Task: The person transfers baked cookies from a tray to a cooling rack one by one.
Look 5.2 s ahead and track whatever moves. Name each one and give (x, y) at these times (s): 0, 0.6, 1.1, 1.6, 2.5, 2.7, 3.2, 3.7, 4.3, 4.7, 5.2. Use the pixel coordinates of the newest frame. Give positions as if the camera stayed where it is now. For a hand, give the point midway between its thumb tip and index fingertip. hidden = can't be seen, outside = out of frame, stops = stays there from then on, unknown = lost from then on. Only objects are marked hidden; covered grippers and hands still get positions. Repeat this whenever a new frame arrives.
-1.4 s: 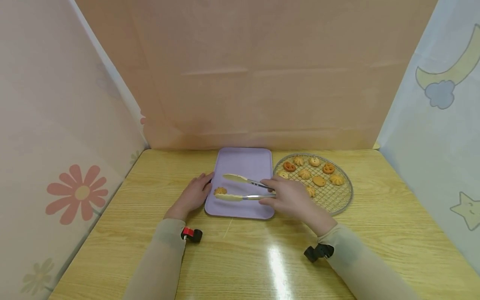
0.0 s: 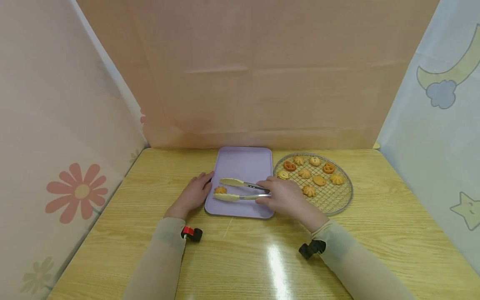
metal tongs with cream tips: (246, 191) (246, 191) (246, 191) (249, 187) (269, 181) (274, 180) (288, 179) (304, 182) (324, 186) (336, 190) (348, 196)
golden flower-shaped cookie: (221, 191) (221, 189) (221, 189) (224, 184) (243, 176) (247, 174) (260, 172) (276, 174) (294, 177) (305, 179) (317, 184)
right hand: (260, 196) (260, 196) (260, 196) (264, 193) (287, 187) (292, 186) (307, 186) (323, 190) (345, 197) (358, 202) (371, 210)

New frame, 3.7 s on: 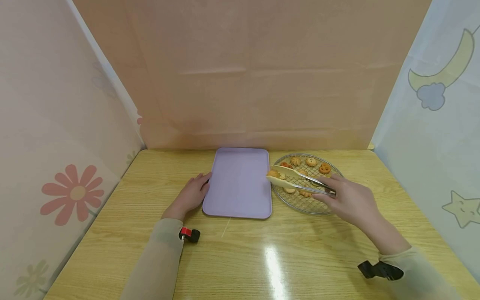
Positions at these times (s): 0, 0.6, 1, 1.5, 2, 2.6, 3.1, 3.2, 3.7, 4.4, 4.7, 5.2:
metal tongs with cream tips: (301, 182) (321, 186) (333, 189) (345, 195) (352, 200) (354, 203) (354, 203) (354, 203) (355, 195) (361, 180) (363, 178) (372, 175)
golden flower-shaped cookie: (274, 174) (291, 177) (302, 179) (314, 184) (321, 188) (323, 193) stops
right hand: (320, 190) (341, 196) (354, 201) (366, 209) (376, 213) (380, 215) (380, 215) (380, 214) (378, 207) (379, 196) (382, 191) (387, 193)

